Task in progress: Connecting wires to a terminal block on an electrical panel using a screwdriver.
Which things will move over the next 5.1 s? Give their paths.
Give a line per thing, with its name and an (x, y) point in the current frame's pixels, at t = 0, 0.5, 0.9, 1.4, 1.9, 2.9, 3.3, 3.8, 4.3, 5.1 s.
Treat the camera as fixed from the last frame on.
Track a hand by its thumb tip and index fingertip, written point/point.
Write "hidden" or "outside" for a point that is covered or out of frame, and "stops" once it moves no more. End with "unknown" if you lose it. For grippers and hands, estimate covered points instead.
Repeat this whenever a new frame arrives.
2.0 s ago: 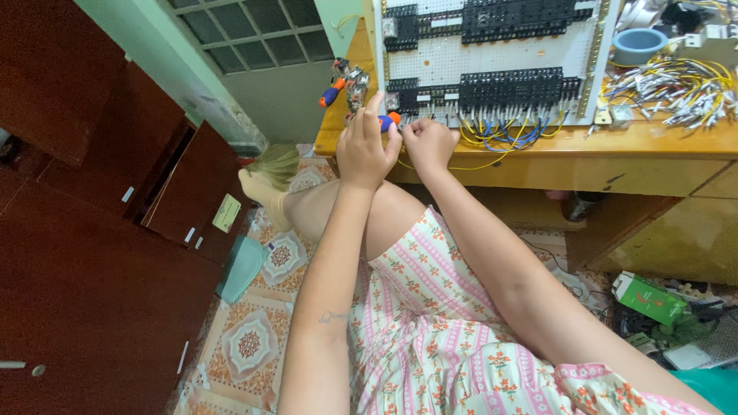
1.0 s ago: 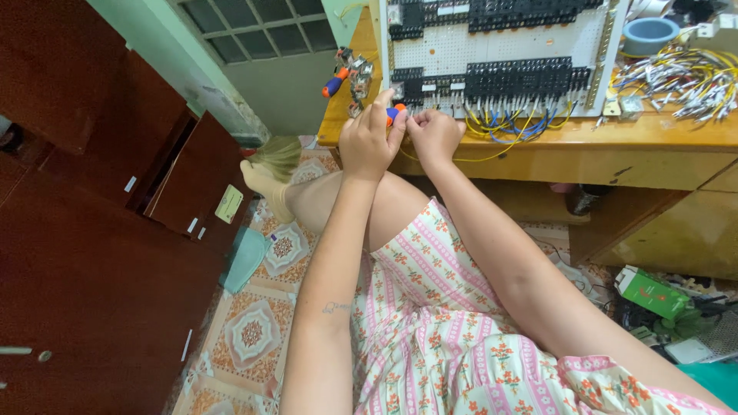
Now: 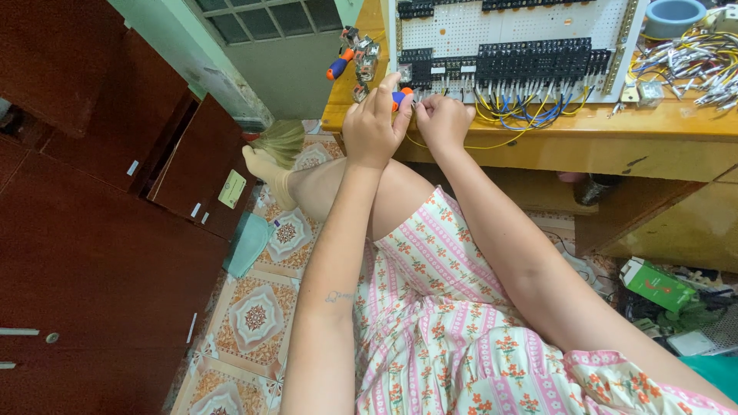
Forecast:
left hand: (407, 98)/(394, 72) (407, 98)/(393, 73) (407, 97)/(393, 72) (412, 99)/(398, 75) (408, 101)/(394, 74) (409, 100)/(398, 76) (409, 99)/(399, 77) (415, 101)/(408, 75) (410, 91)/(404, 63) (413, 92)/(410, 65)

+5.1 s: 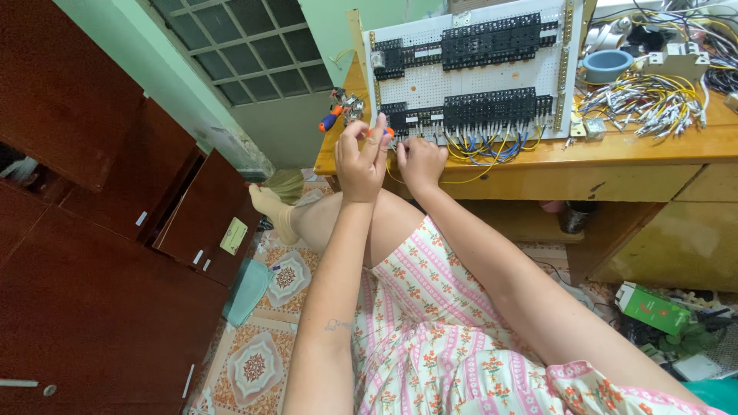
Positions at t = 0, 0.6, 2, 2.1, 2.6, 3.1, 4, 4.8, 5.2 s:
blue and orange screwdriver: (385, 134) (379, 133) (382, 131) (382, 133) (387, 132) (393, 131) (584, 314) (530, 348) (372, 129)
left hand: (389, 137)/(383, 115) (382, 130)/(373, 115) (381, 138)/(377, 104) (383, 139)/(381, 111) (389, 136)/(392, 118) (392, 144)/(390, 119) (540, 298)/(581, 347) (464, 340)/(503, 375) (361, 137)/(335, 125)
right hand: (399, 146)/(405, 148) (397, 147)/(403, 149) (400, 148)/(406, 150) (401, 147)/(407, 150) (400, 149)/(406, 152) (401, 152)/(407, 159) (411, 155)/(414, 152) (418, 143)/(430, 134) (422, 141)/(422, 137)

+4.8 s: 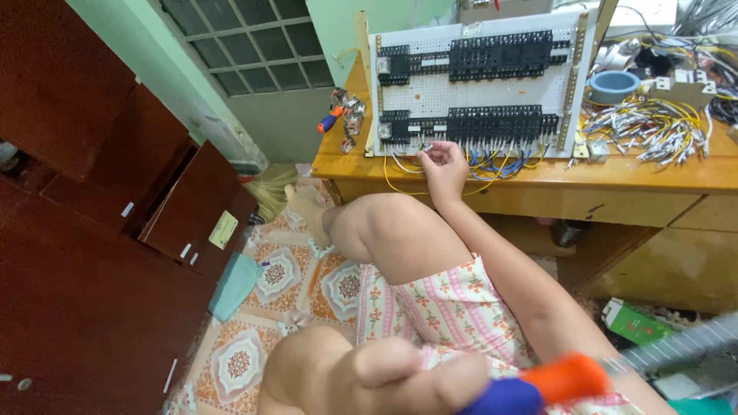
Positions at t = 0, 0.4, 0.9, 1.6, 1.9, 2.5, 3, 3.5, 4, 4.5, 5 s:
blue and orange screwdriver: (536, 388) (383, 151) (421, 118) (400, 130) (403, 133) (406, 134) (410, 136) stops
left hand: (468, 373)/outside (371, 157)/(346, 144) (425, 118)/(421, 106) (403, 132)/(396, 118) (406, 136)/(401, 122) (407, 139)/(405, 128) (409, 138)/(412, 132) (406, 138)/(410, 135) (410, 143)/(411, 129) (415, 132)/(406, 124) (418, 136)/(406, 109)

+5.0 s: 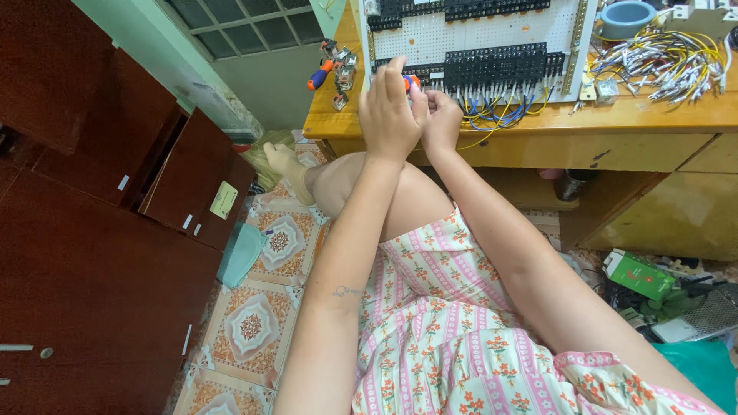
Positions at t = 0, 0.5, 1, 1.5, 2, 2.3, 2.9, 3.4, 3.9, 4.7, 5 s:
left hand: (415, 87)/(401, 57) (417, 84)/(398, 59) (410, 77)/(389, 55) (408, 85)/(396, 70) (408, 81)/(390, 72) (419, 87)/(400, 50) (411, 86)/(402, 68) (419, 97)/(409, 67) (412, 96)/(408, 70) (414, 94)/(404, 65) (422, 86)/(413, 64)

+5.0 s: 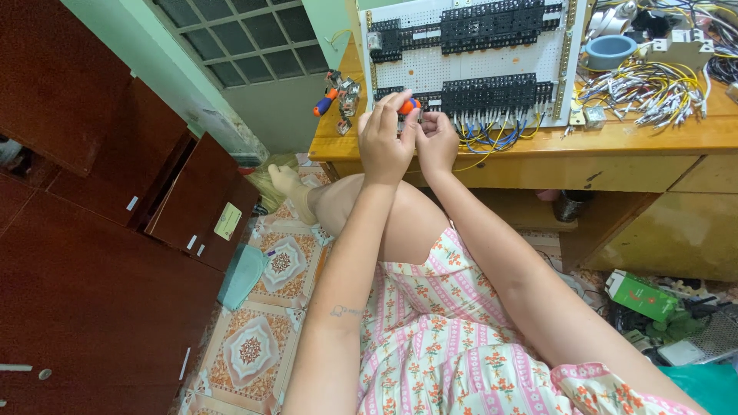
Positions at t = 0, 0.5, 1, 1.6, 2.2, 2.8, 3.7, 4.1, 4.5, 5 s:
blue and orange screwdriver: (408, 106) (416, 108) (414, 107) (411, 105) (347, 111) (337, 125) (342, 131) (345, 131) stops
left hand: (420, 111)/(411, 90) (425, 112)/(418, 86) (420, 114)/(428, 89) (413, 108)/(412, 85) (331, 122)/(318, 115) (334, 141)/(324, 132) (332, 141)/(327, 132) (334, 141)/(331, 132) stops
right hand: (415, 125)/(422, 118) (415, 123)/(419, 121) (415, 127)/(421, 116) (414, 128)/(420, 116) (417, 129)/(422, 128) (407, 146)/(413, 140) (439, 212)/(434, 201) (564, 151)/(570, 143) (688, 55)/(697, 57) (653, 64)/(678, 58)

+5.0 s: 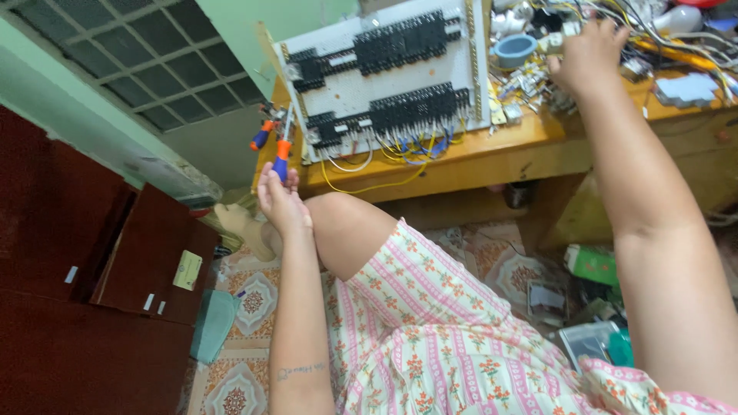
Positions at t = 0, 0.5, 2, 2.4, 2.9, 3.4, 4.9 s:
blue and orange screwdriver: (281, 160) (283, 160) (343, 158) (333, 168) (323, 169) (311, 168) (328, 175)
dark wire with white ferrules: hidden (586, 5) (357, 139) (351, 151) (351, 148) (344, 156) (356, 166)
left hand: (272, 178)/(271, 168) (274, 175)/(270, 166) (362, 155)/(348, 138) (353, 156)/(346, 160) (340, 155)/(335, 163) (330, 157)/(331, 157) (338, 166)/(330, 161)
right hand: (552, 57)/(572, 48) (583, 4)/(580, 4) (360, 139)/(361, 139) (353, 152)/(355, 150) (380, 129)/(380, 116) (368, 139)/(362, 128) (371, 145)/(368, 148)

